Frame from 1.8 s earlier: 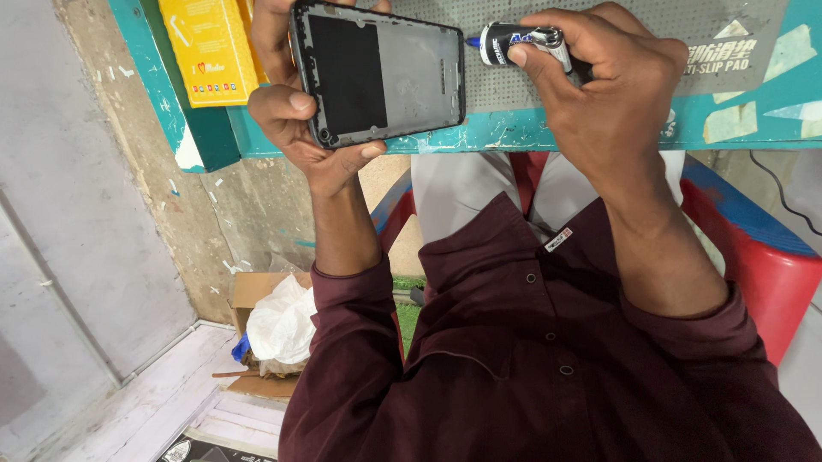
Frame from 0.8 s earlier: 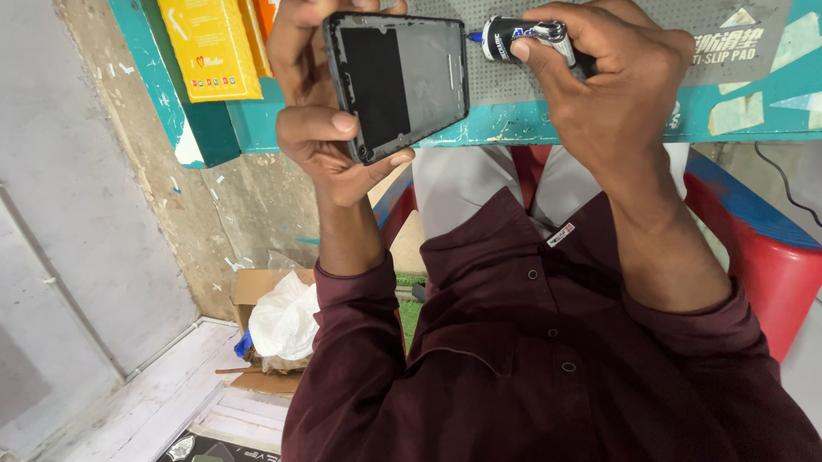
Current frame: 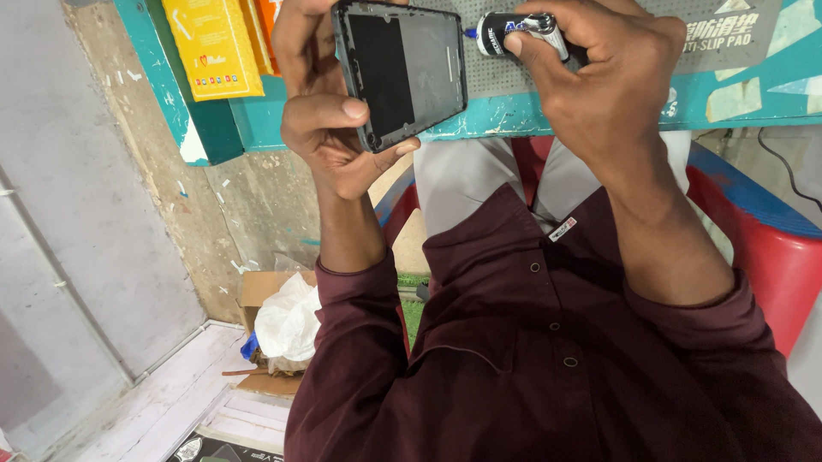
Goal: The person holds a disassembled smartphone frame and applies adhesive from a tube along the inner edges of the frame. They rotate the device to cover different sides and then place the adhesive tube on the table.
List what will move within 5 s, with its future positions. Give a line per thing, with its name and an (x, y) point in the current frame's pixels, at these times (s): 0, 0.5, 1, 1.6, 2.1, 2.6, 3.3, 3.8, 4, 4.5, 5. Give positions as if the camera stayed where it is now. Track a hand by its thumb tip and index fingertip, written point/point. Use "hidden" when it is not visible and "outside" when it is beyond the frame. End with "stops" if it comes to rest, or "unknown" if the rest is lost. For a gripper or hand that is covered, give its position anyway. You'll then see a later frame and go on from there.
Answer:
disassembled smartphone frame: (406, 71) (408, 71) (407, 72) (404, 68) (406, 67) (406, 62) (407, 62) (406, 64) (406, 62) (403, 64) (379, 82)
adhesive tube with blue nozzle: (514, 35) (518, 42) (517, 56) (516, 66) (516, 76) (516, 82) (522, 94) (522, 100) (522, 103) (519, 111) (605, 121)
left hand: (426, 146)/(359, 104) (425, 143)/(362, 103) (427, 139)/(362, 103) (422, 131)/(356, 99) (417, 131)/(356, 97) (415, 127)/(355, 88) (419, 123)/(347, 83) (414, 126)/(343, 83) (413, 127)/(342, 81) (407, 128)/(337, 83) (391, 157)/(292, 116)
right hand: (521, 36)/(521, 19) (523, 36)/(527, 29) (523, 54)/(526, 40) (517, 66)/(526, 52) (517, 74)/(524, 59) (517, 78)/(527, 63) (522, 90)/(527, 76) (521, 94)/(528, 82) (521, 96)/(529, 82) (521, 104)/(530, 91) (609, 126)/(612, 103)

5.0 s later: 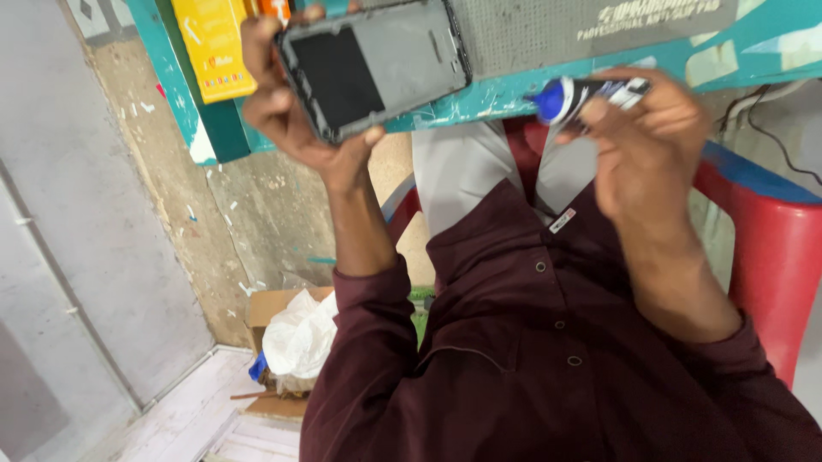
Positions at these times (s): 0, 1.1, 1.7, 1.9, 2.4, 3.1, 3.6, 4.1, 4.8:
disassembled smartphone frame: (375, 67) (475, 63) (459, 102) (451, 93) (409, 20) outside (484, 17) outside (495, 15)
adhesive tube with blue nozzle: (586, 99) (547, 90) (527, 97) (515, 84) outside outside outside outside outside
left hand: (389, 140)/(296, 98) (489, 220)/(397, 147) (470, 89)/outside (456, 115)/(390, 1) outside (453, 130)/outside (504, 154)/outside (514, 140)/outside (514, 136)/outside
right hand: (589, 102)/(590, 82) (563, 93)/(552, 74) (547, 95)/(529, 69) (534, 82)/(516, 62) outside outside outside outside outside

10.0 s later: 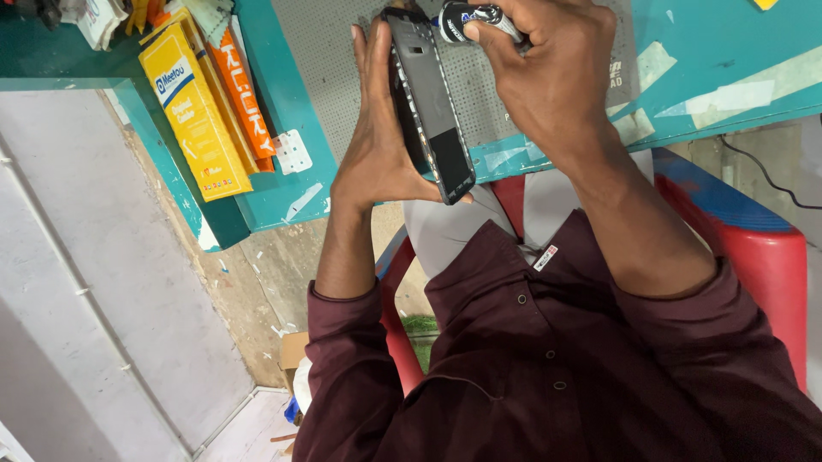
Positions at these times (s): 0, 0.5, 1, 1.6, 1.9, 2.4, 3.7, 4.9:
disassembled smartphone frame: (429, 105) (430, 106) (427, 105) (418, 117) (414, 122) (411, 119) stops
adhesive tube with blue nozzle: (471, 22) (467, 25) (469, 33) (481, 33) (477, 31) (452, 38) (426, 48) (432, 41)
left hand: (471, 203)/(374, 37) (470, 202)/(377, 41) (469, 200)/(376, 35) (462, 209)/(363, 52) (458, 212)/(358, 59) (460, 207)/(360, 57) (455, 210)/(356, 59) (454, 213)/(348, 60)
right hand: (476, 22)/outside (474, 27)/(479, 9) (479, 31)/(478, 14) (478, 32)/(488, 3) (477, 32)/(487, 5) (456, 41)/(462, 17) (430, 48)/(426, 22) (432, 40)/(429, 30)

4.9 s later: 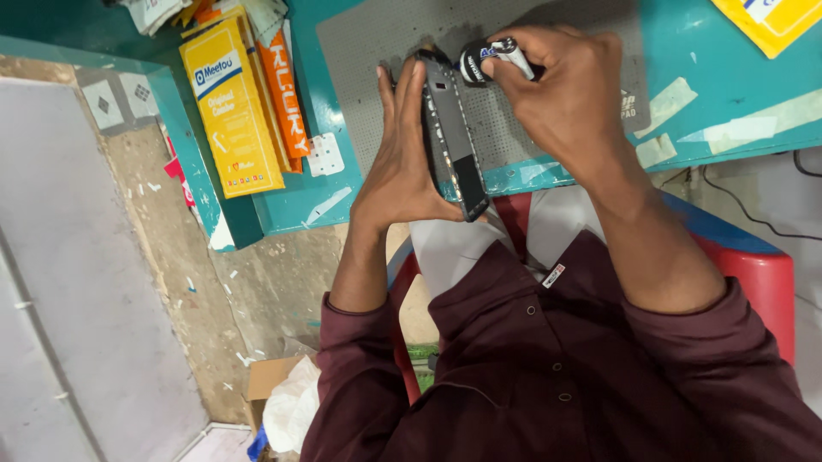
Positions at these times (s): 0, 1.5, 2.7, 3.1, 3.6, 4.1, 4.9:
adhesive tube with blue nozzle: (493, 60) (495, 72) (498, 83) (500, 89) (501, 102) (506, 116) (518, 151)
right hand: (493, 59)/(493, 50) (498, 71)/(500, 57) (502, 81)/(504, 68) (503, 88)/(507, 73) (506, 99)/(507, 85) (511, 111)/(511, 101) (520, 147)/(521, 135)

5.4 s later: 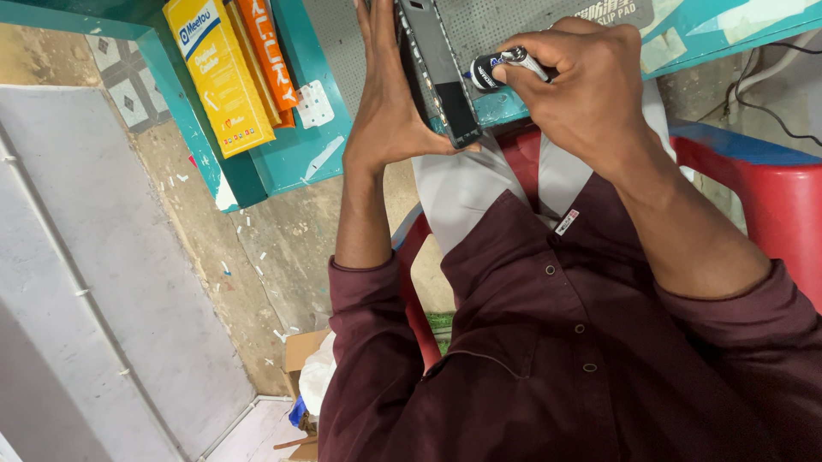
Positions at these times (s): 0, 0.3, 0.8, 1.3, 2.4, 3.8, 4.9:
adhesive tube with blue nozzle: (502, 68) (505, 75) (511, 91) (518, 100) (527, 122) (579, 80) outside
left hand: (477, 145)/(380, 2) (476, 146)/(381, 4) (474, 151)/(381, 6) (474, 150)/(385, 10) (474, 149)/(396, 16) (467, 152)/(389, 10) (481, 156)/outside
right hand: (503, 62)/(503, 49) (507, 70)/(504, 54) (510, 85)/(509, 68) (513, 94)/(517, 77) (525, 119)/(529, 103) (577, 79)/(577, 64) outside

